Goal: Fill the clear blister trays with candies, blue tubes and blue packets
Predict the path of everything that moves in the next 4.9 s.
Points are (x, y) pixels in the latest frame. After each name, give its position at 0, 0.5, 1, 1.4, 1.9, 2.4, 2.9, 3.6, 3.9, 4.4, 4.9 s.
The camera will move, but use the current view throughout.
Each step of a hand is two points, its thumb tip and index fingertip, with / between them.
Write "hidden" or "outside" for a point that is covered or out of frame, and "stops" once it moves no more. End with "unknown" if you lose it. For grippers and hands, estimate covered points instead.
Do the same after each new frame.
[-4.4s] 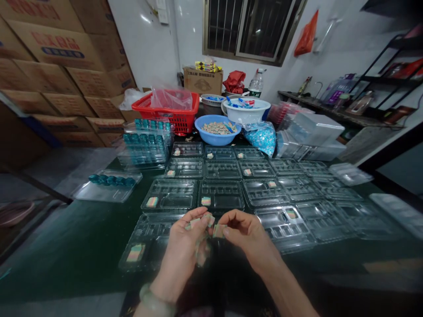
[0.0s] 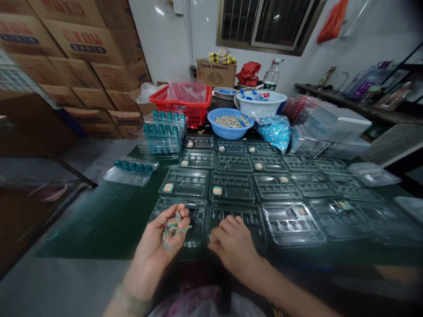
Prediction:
handful of striped candies: (173, 229) (204, 219) (220, 213) (220, 214) (228, 223) (231, 211) (253, 212) (296, 209) (310, 215) (298, 206) (287, 207)
small stack of striped candies: hidden (232, 212) (237, 214) (245, 214) (256, 216) (267, 218) (271, 215) (323, 206) (335, 206) (322, 211) (312, 208)
left hand: (180, 211)/(181, 207) (209, 206)/(209, 195) (225, 200)/(228, 194) (226, 200)/(227, 192) (237, 210)/(234, 199) (239, 197)/(240, 190) (260, 200)/(259, 192) (305, 202)/(303, 194) (328, 205)/(321, 207) (320, 205)/(312, 207) (315, 212)/(306, 210)
right hand: (211, 241)/(216, 243) (236, 211)/(231, 214) (241, 217)/(240, 219) (247, 215)/(248, 207) (245, 221)/(239, 228) (272, 218)/(269, 210) (275, 218)/(272, 216) (330, 209)/(326, 206) (344, 211)/(339, 207) (335, 215)/(331, 213) (325, 213)/(321, 210)

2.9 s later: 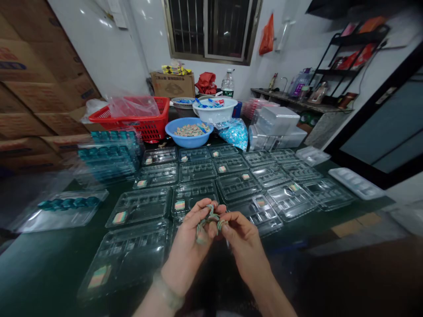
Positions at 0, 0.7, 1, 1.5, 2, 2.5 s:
handful of striped candies: (205, 225) (251, 207) (260, 211) (248, 206) (236, 210) hidden
small stack of striped candies: (221, 224) (268, 200) (278, 197) (266, 205) (257, 205) (254, 204)
left hand: (211, 211)/(209, 202) (257, 199)/(255, 191) (272, 198)/(269, 200) (264, 199)/(261, 203) (258, 209)/(254, 208) (254, 206)/(251, 202)
right hand: (224, 226)/(223, 224) (273, 200)/(271, 199) (284, 199)/(281, 197) (275, 207)/(271, 205) (267, 206)/(264, 204) (261, 207)/(256, 203)

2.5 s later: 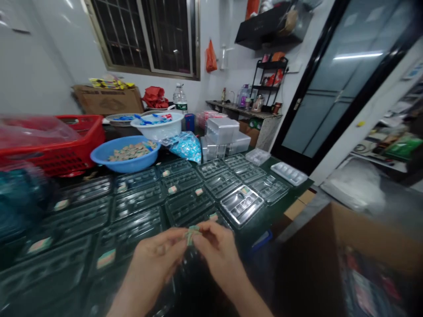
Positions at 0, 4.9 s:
small stack of striped candies: (192, 233) (226, 175)
right hand: (198, 236)/(194, 232) (232, 176)/(229, 178)

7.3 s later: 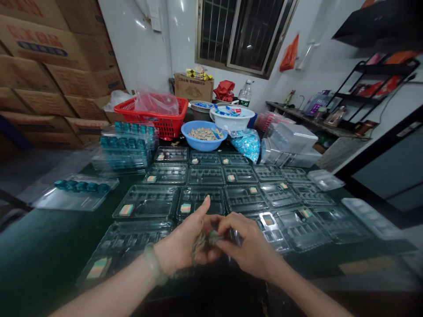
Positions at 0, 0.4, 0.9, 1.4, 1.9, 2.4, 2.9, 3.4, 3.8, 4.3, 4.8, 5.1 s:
small stack of striped candies: (215, 236) (222, 218) (216, 215) (219, 217) (218, 215) (224, 221) (225, 224) (222, 227) (223, 227) (225, 231) (233, 240) hidden
left hand: (210, 199)/(230, 226) (217, 215)/(223, 225) (217, 218)/(223, 224) (215, 214)/(219, 231) (222, 218)/(228, 218) (223, 227)/(230, 225) (220, 218)/(228, 230) (220, 219)/(226, 231) (220, 221)/(226, 231) (223, 222)/(225, 236) (220, 218)/(224, 233) (226, 224)/(225, 241)
right hand: (221, 240)/(221, 238) (225, 222)/(226, 221) (222, 228)/(217, 214) (218, 224)/(217, 214) (223, 231)/(218, 214) (231, 232)/(224, 216) (230, 237)/(225, 227) (229, 241)/(227, 237) (229, 238)/(228, 236) (231, 240)/(228, 236) (235, 243)/(235, 240) (230, 251)/(227, 250)

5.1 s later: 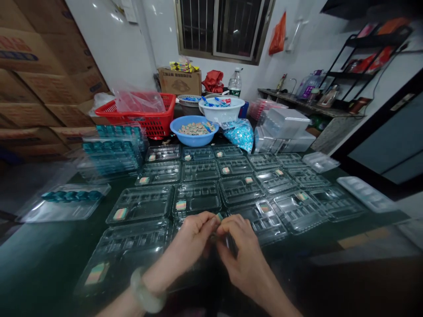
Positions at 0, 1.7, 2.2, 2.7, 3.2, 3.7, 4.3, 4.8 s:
handful of striped candies: hidden hidden hidden hidden (212, 218) (201, 217) (204, 221) (205, 221)
small stack of striped candies: hidden hidden hidden hidden (234, 192) (199, 233) (211, 220) (210, 230)
right hand: (224, 243)/(220, 243) (266, 150)/(267, 149) (266, 152)/(267, 150) (263, 152)/(261, 153) (237, 196)/(238, 199) (209, 234)/(200, 239) (215, 228)/(216, 232) (212, 234)/(219, 233)

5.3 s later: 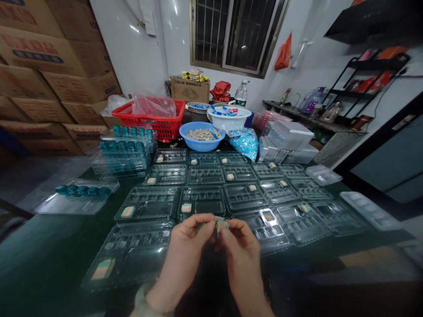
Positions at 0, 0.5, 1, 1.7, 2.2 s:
small stack of striped candies: (222, 225) (221, 224) (212, 241) (212, 234) (211, 242)
left hand: (217, 225)/(215, 219) (215, 226)/(215, 217) (211, 220)/(208, 211) (209, 217)/(214, 202) (202, 216)/(218, 204)
right hand: (225, 230)/(226, 228) (225, 229)/(221, 227) (216, 245)/(216, 249) (216, 239)/(215, 242) (218, 249)/(216, 251)

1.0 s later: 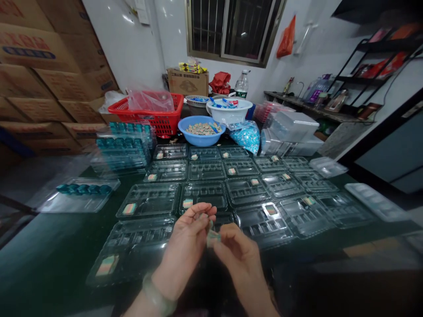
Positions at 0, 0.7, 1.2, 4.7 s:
small stack of striped candies: (213, 238) (213, 231) (213, 238) (342, 190)
left hand: (212, 216)/(209, 206) (210, 213)/(214, 198) (202, 212)/(219, 200) unknown
right hand: (217, 242)/(218, 245) (217, 236)/(216, 238) (220, 245)/(217, 247) (344, 189)/(348, 191)

